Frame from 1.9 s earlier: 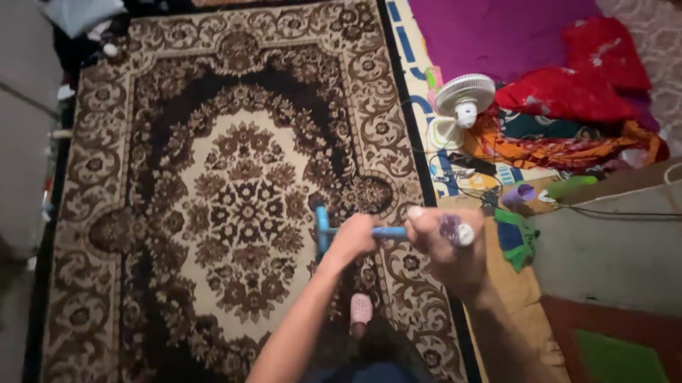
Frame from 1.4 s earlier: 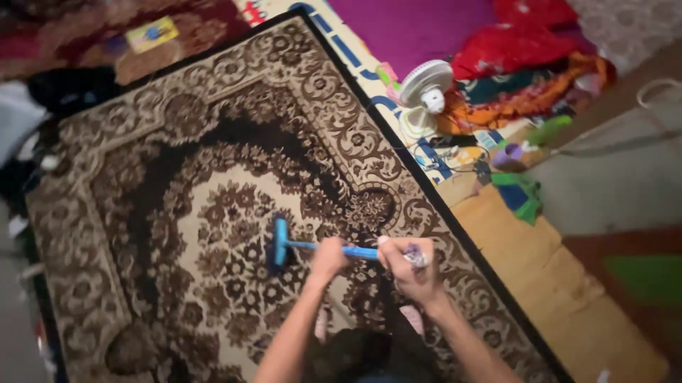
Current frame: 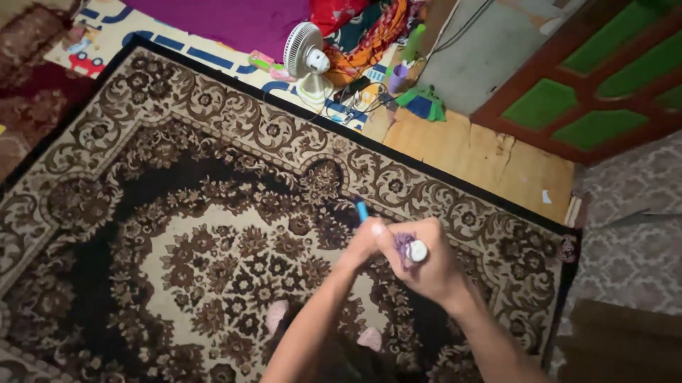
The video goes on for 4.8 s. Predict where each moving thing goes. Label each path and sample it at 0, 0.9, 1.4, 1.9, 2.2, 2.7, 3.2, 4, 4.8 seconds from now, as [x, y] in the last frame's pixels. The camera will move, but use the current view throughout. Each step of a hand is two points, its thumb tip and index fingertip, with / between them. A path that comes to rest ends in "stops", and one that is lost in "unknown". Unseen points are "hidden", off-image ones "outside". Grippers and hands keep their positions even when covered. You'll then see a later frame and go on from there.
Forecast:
blue long-handled broom: [377, 236] [210, 218] [234, 173] [139, 166] [126, 140] [72, 146] [106, 146] [101, 152] [123, 143]
left hand: [394, 237]/[387, 236] [245, 229]/[240, 226] [267, 197]/[266, 187] [180, 187]/[172, 182] [185, 161]/[197, 161] [126, 171]/[132, 168] [174, 173]/[181, 169] [146, 175]/[143, 172] [169, 168]/[173, 167]
right hand: [380, 230]/[401, 257] [206, 194]/[210, 220] [217, 137]/[228, 168] [131, 124]/[139, 150] [61, 94]/[67, 109] [47, 98]/[54, 125] [22, 102]/[37, 127] [97, 124]/[96, 148] [96, 106]/[92, 132]

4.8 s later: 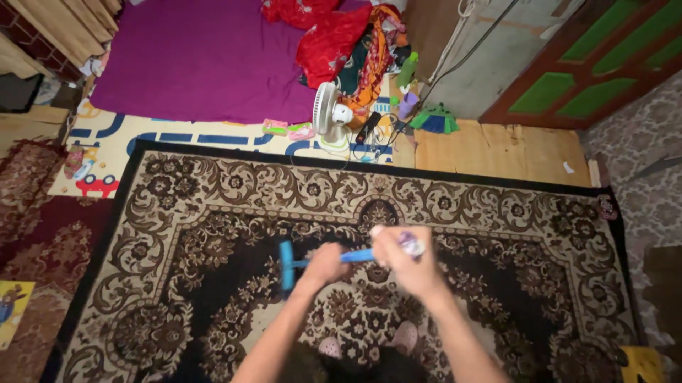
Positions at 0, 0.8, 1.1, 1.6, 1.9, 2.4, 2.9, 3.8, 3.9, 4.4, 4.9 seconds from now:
blue long-handled broom: [337, 259] [381, 250] [329, 260] [317, 278] [356, 252] [325, 295] [426, 299] [403, 374] [435, 369] [501, 323] [443, 348]
left hand: [345, 266]/[343, 263] [400, 264]/[399, 260] [339, 266]/[336, 265] [333, 283]/[324, 278] [381, 254]/[380, 244] [323, 290]/[316, 290] [422, 299]/[412, 293] [391, 369]/[382, 363] [419, 355]/[414, 347] [473, 310]/[460, 305] [417, 339]/[406, 337]
right hand: [380, 235]/[384, 261] [373, 244]/[393, 267] [372, 247]/[381, 270] [333, 252]/[347, 276] [341, 245]/[366, 262] [386, 261]/[398, 279] [474, 272]/[496, 286] [485, 352]/[501, 373] [505, 352]/[520, 370] [603, 340]/[616, 357] [532, 309]/[547, 329]

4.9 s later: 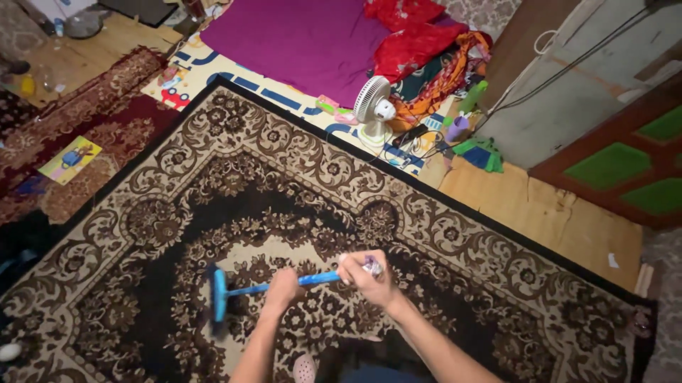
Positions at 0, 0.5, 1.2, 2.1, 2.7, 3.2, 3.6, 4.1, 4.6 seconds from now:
blue long-handled broom: [292, 283] [353, 251] [309, 272] [316, 272] [354, 256] [337, 262] [382, 244] [325, 261] [372, 251]
left hand: [301, 288]/[294, 283] [372, 259]/[366, 260] [321, 284]/[312, 275] [317, 273]/[316, 271] [365, 265]/[357, 262] [346, 270]/[339, 263] [394, 251]/[387, 253] [323, 258]/[320, 258] [386, 261]/[378, 258]
right hand: [344, 257]/[348, 281] [322, 255]/[343, 276] [342, 244]/[351, 269] [365, 253]/[374, 278] [375, 253]/[394, 276] [377, 244]/[386, 267] [380, 252]/[407, 276] [383, 238]/[389, 262] [384, 241]/[400, 263]

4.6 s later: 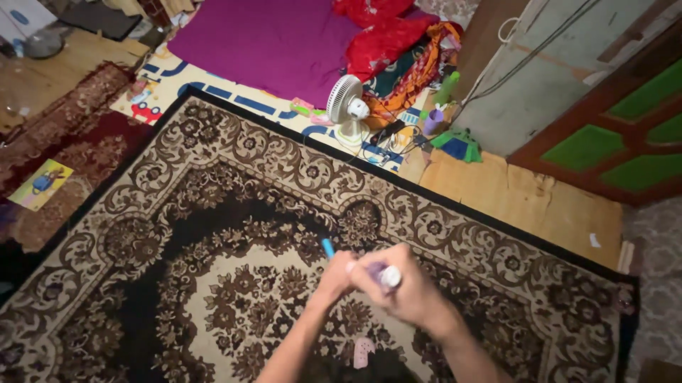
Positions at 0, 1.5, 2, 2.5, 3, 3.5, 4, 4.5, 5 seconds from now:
blue long-handled broom: [348, 270] [309, 296] [365, 272] [325, 278] [343, 253] [294, 257] [354, 240] [445, 211] [393, 221]
left hand: [368, 274]/[360, 272] [306, 288]/[305, 290] [378, 274]/[371, 273] [331, 285]/[322, 278] [363, 266]/[356, 265] [313, 273]/[305, 264] [369, 245]/[360, 249] [447, 224]/[443, 222] [384, 235]/[380, 237]
right hand: [351, 268]/[369, 289] [369, 269]/[379, 293] [348, 293]/[362, 306] [385, 248]/[397, 276] [323, 245]/[342, 267] [334, 229]/[344, 253] [368, 218]/[385, 238] [470, 201]/[487, 220] [463, 176]/[477, 200]

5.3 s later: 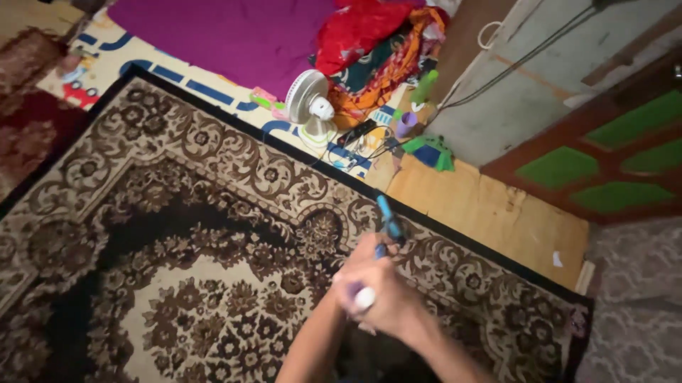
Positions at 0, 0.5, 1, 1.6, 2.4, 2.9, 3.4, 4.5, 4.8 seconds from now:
blue long-handled broom: [379, 249] [342, 237] [424, 224] [409, 227] [482, 214] [366, 255] [361, 247] [322, 283] [296, 321]
left hand: [399, 262]/[396, 256] [351, 251]/[345, 247] [430, 233]/[420, 230] [399, 237]/[394, 236] [476, 221]/[466, 224] [356, 255]/[350, 252] [368, 245]/[371, 240] [348, 274]/[340, 270] [316, 312]/[314, 301]
right hand: [343, 287]/[353, 297] [411, 218]/[424, 249] [461, 200]/[471, 222] [504, 198]/[515, 227] [523, 218]/[539, 239] [432, 226]/[443, 250] [349, 265]/[364, 273] [319, 297]/[342, 322] [363, 329]/[365, 351]

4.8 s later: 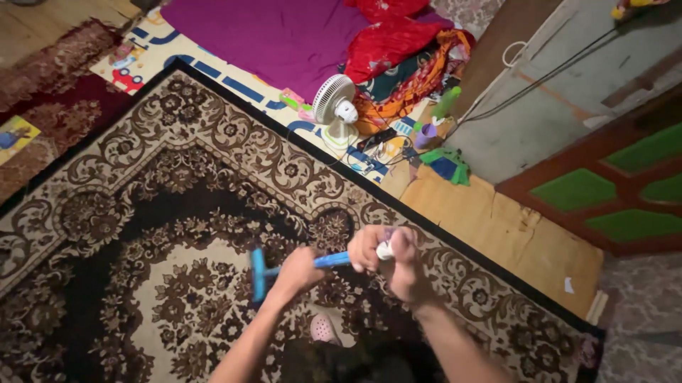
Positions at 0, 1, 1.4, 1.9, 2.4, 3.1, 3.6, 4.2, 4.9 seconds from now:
blue long-handled broom: [311, 264] [342, 299] [220, 317] [237, 294] [173, 308] [215, 303] [182, 315] [206, 310] [248, 302]
left hand: [325, 274]/[323, 265] [349, 295]/[352, 281] [248, 315]/[249, 302] [281, 294]/[283, 281] [214, 306]/[215, 301] [272, 301]/[270, 293] [218, 314]/[217, 308] [265, 309]/[270, 303] [289, 300]/[292, 298]
right hand: [382, 238]/[379, 268] [423, 295]/[441, 326] [268, 289]/[258, 319] [196, 310]/[213, 332] [213, 299]/[212, 326] [123, 358]/[170, 359] [195, 302]/[207, 332] [132, 362]/[158, 352] [217, 287]/[219, 314]

